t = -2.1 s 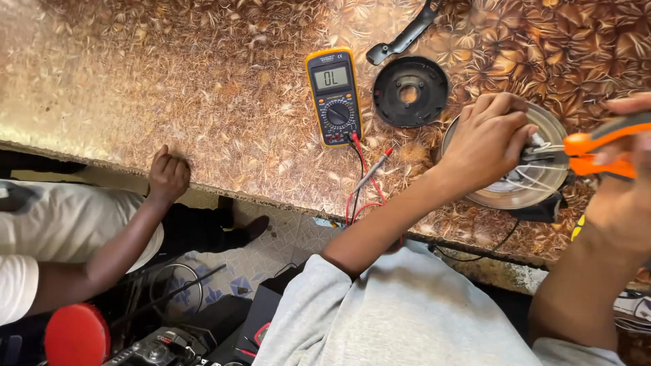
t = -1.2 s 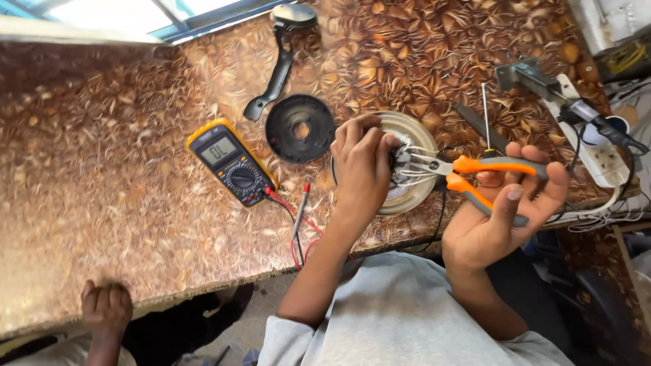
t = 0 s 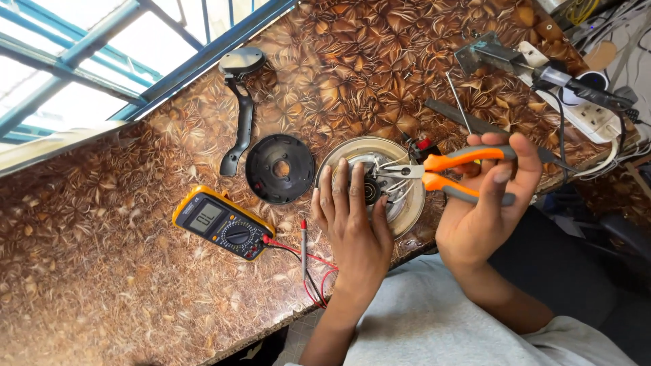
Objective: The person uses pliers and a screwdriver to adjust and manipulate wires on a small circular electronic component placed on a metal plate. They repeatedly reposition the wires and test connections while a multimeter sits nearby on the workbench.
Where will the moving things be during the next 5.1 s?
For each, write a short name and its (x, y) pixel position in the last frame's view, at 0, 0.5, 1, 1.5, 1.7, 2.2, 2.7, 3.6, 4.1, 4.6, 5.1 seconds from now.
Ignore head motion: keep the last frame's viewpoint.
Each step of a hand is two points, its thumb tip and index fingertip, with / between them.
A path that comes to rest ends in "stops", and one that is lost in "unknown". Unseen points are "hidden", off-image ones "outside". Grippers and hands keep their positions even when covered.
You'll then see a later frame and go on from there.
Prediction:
orange and gray long-nose pliers: (439, 172) (432, 178) (428, 175) (430, 163) (429, 157) (427, 172) (431, 167) (425, 164) (425, 165) (425, 159) (425, 151)
left hand: (378, 198)/(360, 165) (378, 193)/(357, 161) (378, 189)/(355, 159) (374, 190)/(354, 159) stops
right hand: (505, 173)/(515, 143) (477, 193)/(500, 169) (472, 180)/(490, 178) (475, 148)/(488, 148) (473, 135)/(487, 134) (463, 175)/(478, 164) (476, 166)/(492, 142) (465, 159)/(473, 147) (465, 158)/(476, 155) (469, 150)/(478, 144) (459, 135)/(472, 138)

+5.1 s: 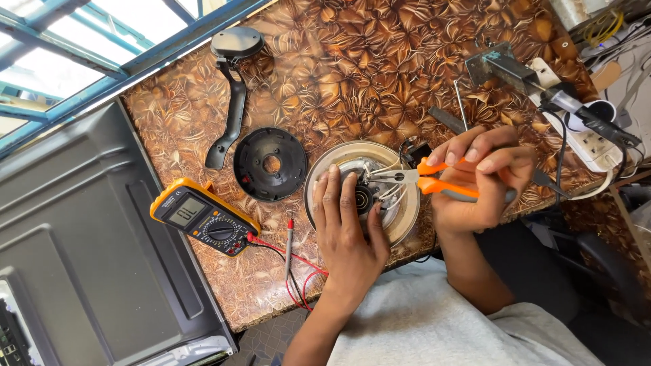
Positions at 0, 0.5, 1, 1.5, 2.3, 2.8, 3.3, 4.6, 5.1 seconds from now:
orange and gray long-nose pliers: (432, 177) (430, 167) (447, 195) (383, 211) (396, 218) (400, 211) hidden (393, 222) (387, 217)
left hand: (373, 205)/(354, 173) (372, 206)/(354, 174) (372, 209)/(356, 175) (370, 215)/(358, 176) (366, 216)/(352, 177) (370, 218)/(350, 177) (363, 219)/(359, 181) (370, 220)/(357, 180) (370, 221)/(356, 183)
right hand: (470, 164)/(485, 171) (467, 150)/(482, 152) (494, 203)/(501, 190) (414, 221)/(384, 214) (375, 235)/(346, 237) (375, 224)/(348, 224) (346, 260)/(327, 268) (379, 235)/(350, 223) (371, 233)/(343, 225)

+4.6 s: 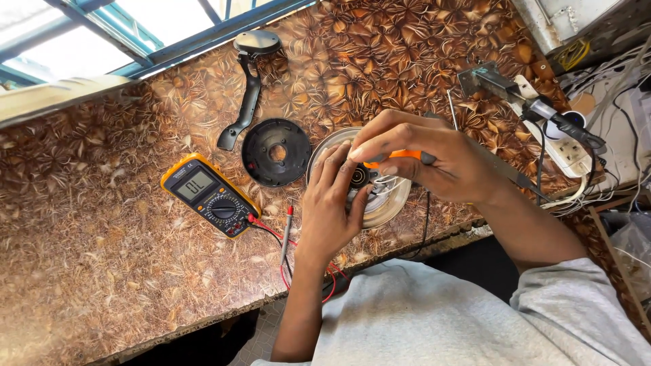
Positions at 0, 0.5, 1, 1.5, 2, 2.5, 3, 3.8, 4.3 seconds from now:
orange and gray long-nose pliers: (392, 158) (387, 154) (392, 158) (389, 154) (414, 147) (416, 163) (462, 141) (462, 126) (439, 119)
left hand: (369, 184)/(360, 150) (369, 186)/(358, 153) (371, 187)/(361, 155) (369, 187)/(360, 164) (367, 189)/(360, 154) (371, 188)/(363, 154) stops
right hand: (380, 170)/(356, 158) (373, 169)/(350, 160) (398, 184)/(358, 168) (358, 176)/(348, 183) (404, 197)/(395, 207) (434, 147)/(421, 143) (586, 99)/(582, 94) (574, 123)/(535, 111) (506, 107)/(493, 109)

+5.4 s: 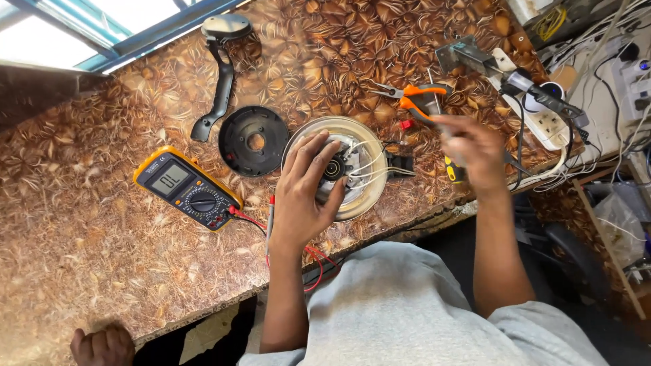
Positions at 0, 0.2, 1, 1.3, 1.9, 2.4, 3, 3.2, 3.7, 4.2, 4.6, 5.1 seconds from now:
orange and gray long-nose pliers: (413, 98) (413, 98) (413, 98) (413, 98) (413, 98) (413, 98) (413, 98) (413, 98) (413, 98) (412, 102) (419, 68) (366, 164)
gray test probe with black tip and lead: (446, 132) (529, 107) (378, 166) (373, 171) (365, 173) (360, 174) (412, 151) (441, 127) (391, 139) (380, 139) hidden hidden
left hand: (346, 179)/(340, 143) (341, 175)/(338, 142) (344, 178)/(338, 143) (344, 178)/(338, 143) (343, 177)/(337, 141) (343, 178)/(337, 142) (344, 180)/(339, 143) (343, 180)/(339, 145) (345, 181)/(343, 145) (345, 181)/(344, 147) (347, 183)/(342, 147) (354, 183)/(329, 130)
right hand: (453, 145)/(440, 116) (529, 147)/(556, 96) (371, 168)/(382, 165) (371, 173)/(384, 169) (373, 173)/(384, 169) (372, 174)/(384, 171) (463, 155)/(461, 149) (447, 122)/(443, 123) (411, 144)/(381, 131) (432, 112)/(432, 90) (442, 72)/(443, 67) (384, 116)/(380, 131)

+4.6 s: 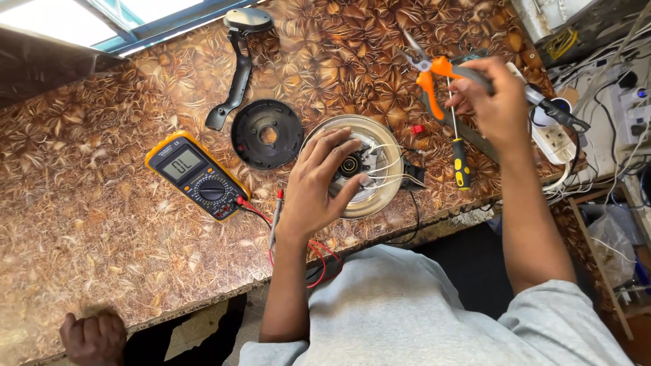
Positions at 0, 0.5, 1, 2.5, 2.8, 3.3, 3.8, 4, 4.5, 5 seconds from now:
orange and gray long-nose pliers: (437, 73) (384, 161) (376, 156) (384, 162) (381, 167) (372, 164) (390, 169) (393, 166) (382, 164) (357, 187)
left hand: (366, 176)/(361, 142) (370, 178)/(352, 123) (365, 167)/(354, 138) (344, 154)/(345, 139) stops
right hand: (460, 78)/(460, 75) (406, 114)/(400, 129) (465, 159)/(399, 98) (397, 159)/(384, 152) (387, 166)/(368, 164) (379, 156)/(357, 156) (371, 195)/(358, 201) (370, 182)/(356, 193) (417, 129)/(398, 119) (392, 157)/(369, 142)

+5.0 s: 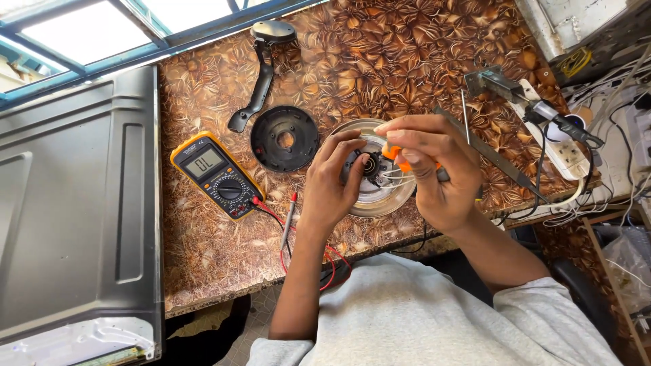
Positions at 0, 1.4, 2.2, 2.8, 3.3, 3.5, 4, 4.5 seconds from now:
orange and gray long-nose pliers: (403, 157) (517, 95) (416, 98) (409, 97) stops
gray test probe with black tip and lead: hidden hidden hidden (419, 160) (530, 180) (466, 197) (435, 191) (437, 191)
right hand: (416, 153)/(393, 140) (574, 61)/(577, 57) (424, 102)/(421, 99) (422, 174)/(417, 148) (511, 181)/(508, 157) (438, 194)/(426, 183) (404, 175)/(402, 173) (409, 173)/(406, 172)

